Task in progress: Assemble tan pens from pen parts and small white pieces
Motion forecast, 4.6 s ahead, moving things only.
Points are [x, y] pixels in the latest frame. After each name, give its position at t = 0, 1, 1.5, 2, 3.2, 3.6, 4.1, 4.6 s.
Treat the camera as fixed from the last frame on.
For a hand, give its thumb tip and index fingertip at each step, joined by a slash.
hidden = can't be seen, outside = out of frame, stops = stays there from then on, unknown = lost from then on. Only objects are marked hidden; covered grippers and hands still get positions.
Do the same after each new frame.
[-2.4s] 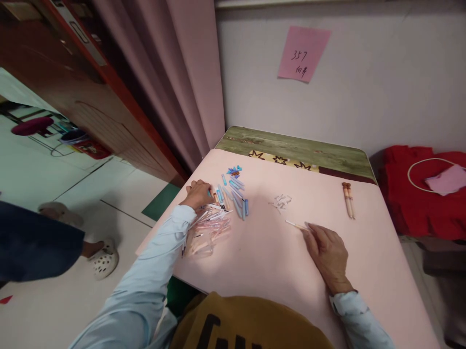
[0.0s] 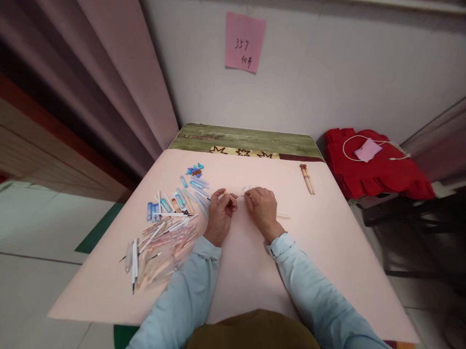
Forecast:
right hand: [247, 195]/[246, 197] [245, 192]/[243, 195] [240, 199]/[241, 201] [240, 197]/[235, 197] [275, 184]/[275, 186] [262, 194]/[258, 195] [258, 194]/[255, 196] [258, 190]/[255, 189]

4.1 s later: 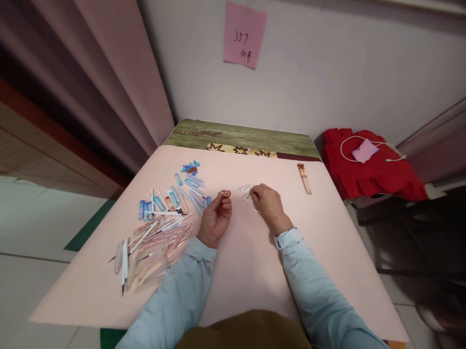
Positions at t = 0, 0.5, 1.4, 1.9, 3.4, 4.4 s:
tan pen barrel: [276, 218] [276, 218] [276, 218] [276, 218] [269, 214] [251, 206]
tan patterned pen top section: [226, 194] [226, 194] [228, 197] [229, 197] [238, 198] [224, 195]
small whitish spring: [251, 193] [251, 188] [229, 194] [229, 194] hidden hidden
left hand: [222, 195]/[222, 193] [222, 196]/[223, 193] [225, 197]/[226, 194] [225, 197]/[227, 195] [235, 198]/[235, 196] [226, 196]/[224, 193]
right hand: [254, 194]/[251, 195] [255, 189]/[252, 188] [234, 195]/[229, 195] [234, 195]/[229, 194] [268, 214]/[266, 211] [251, 206]/[254, 201]

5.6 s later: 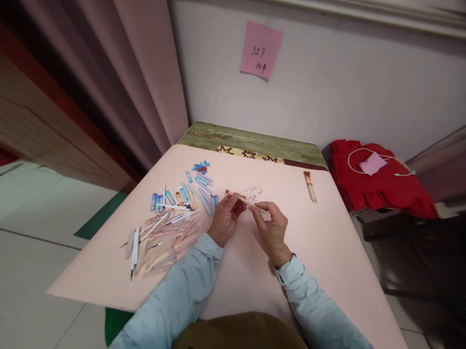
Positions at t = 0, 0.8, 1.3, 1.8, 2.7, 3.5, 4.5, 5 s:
left hand: [239, 195]/[241, 197] [242, 194]/[243, 197] [240, 195]/[239, 194] [242, 195]/[241, 195] [240, 194]/[239, 194] [241, 195]/[240, 194] [231, 189]/[243, 195] [244, 198]/[248, 202]
right hand: [254, 208]/[256, 207] [255, 204]/[252, 218] [248, 210]/[252, 206] [253, 206]/[248, 219] [254, 208]/[246, 219] [256, 206]/[245, 218] [248, 212]/[249, 213] [249, 211]/[242, 218]

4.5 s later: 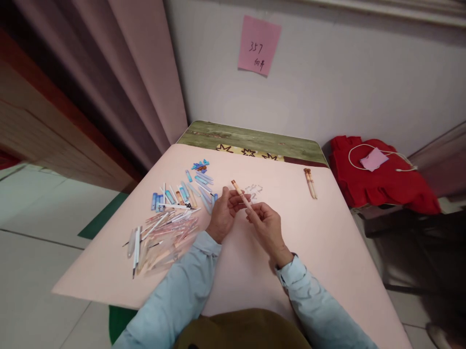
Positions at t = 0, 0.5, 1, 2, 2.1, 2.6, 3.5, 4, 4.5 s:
tan pen barrel: [247, 203] [245, 204] [246, 207] [262, 201] [262, 200] [266, 194] [260, 198] [260, 196] [261, 200]
tan patterned pen top section: [237, 188] [236, 190] [235, 190] [254, 188] [254, 187] [259, 182] [251, 185] [253, 185] [256, 188]
brown pen end cap: hidden hidden hidden hidden hidden hidden [245, 176] [248, 177] [253, 181]
left hand: [230, 188]/[243, 193] [243, 196]/[248, 200] [243, 196]/[247, 201] [208, 167]/[203, 169] [209, 167]/[205, 169] [219, 161]/[214, 163] [244, 174]/[245, 175] [249, 175]/[248, 177] [253, 174]/[249, 177]
right hand: [248, 210]/[249, 211] [249, 209]/[242, 216] [245, 212]/[245, 210] [264, 206]/[260, 209] [266, 204]/[260, 208] [270, 199]/[264, 204] [265, 205]/[262, 209] [265, 204]/[261, 207] [262, 206]/[262, 207]

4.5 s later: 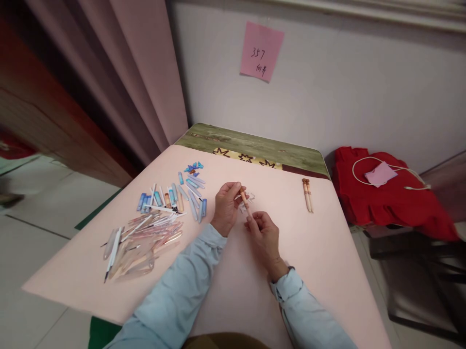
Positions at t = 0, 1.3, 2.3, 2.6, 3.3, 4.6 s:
tan pen barrel: [249, 211] [322, 199] [315, 200] [315, 205] stops
tan patterned pen top section: [244, 198] [321, 188] [313, 188] stops
brown pen end cap: [242, 190] [321, 180] [313, 180] [311, 183] stops
left hand: [240, 184]/[237, 186] [242, 215]/[241, 220] [242, 216]/[242, 221] [242, 216]/[241, 221] [244, 229]/[244, 232] [183, 215]/[178, 196]
right hand: [248, 218]/[250, 219] [323, 206]/[321, 209] [317, 198]/[317, 201] [322, 197]/[318, 204] [269, 209]/[262, 209] [265, 211]/[260, 212]

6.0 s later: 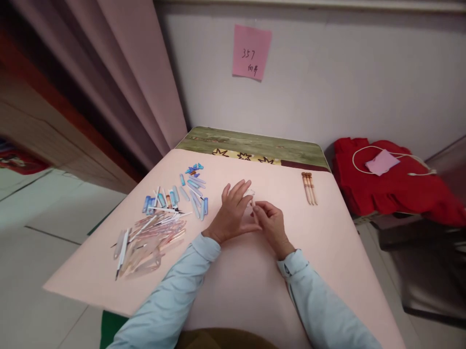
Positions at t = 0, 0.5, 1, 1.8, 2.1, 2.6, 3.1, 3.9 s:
tan pen barrel: [253, 206] [265, 200] [262, 200] [251, 202] [251, 202] [257, 198] [265, 203] [263, 205]
thin white pen refill: hidden hidden hidden hidden [201, 198] [218, 181] [244, 199] [246, 202]
left hand: [260, 227]/[255, 202] [229, 190]/[228, 189] [253, 200]/[251, 201] [191, 195]/[197, 195] [201, 200]/[205, 202] [220, 185]/[227, 182] [236, 200]/[241, 195] [238, 203]/[245, 194]
right hand: [255, 207]/[252, 206] [269, 198]/[268, 197] [264, 201]/[265, 201] [255, 206]/[255, 205] [256, 206]/[256, 205] [261, 203]/[259, 202] [263, 202]/[262, 202] [258, 204]/[258, 204]

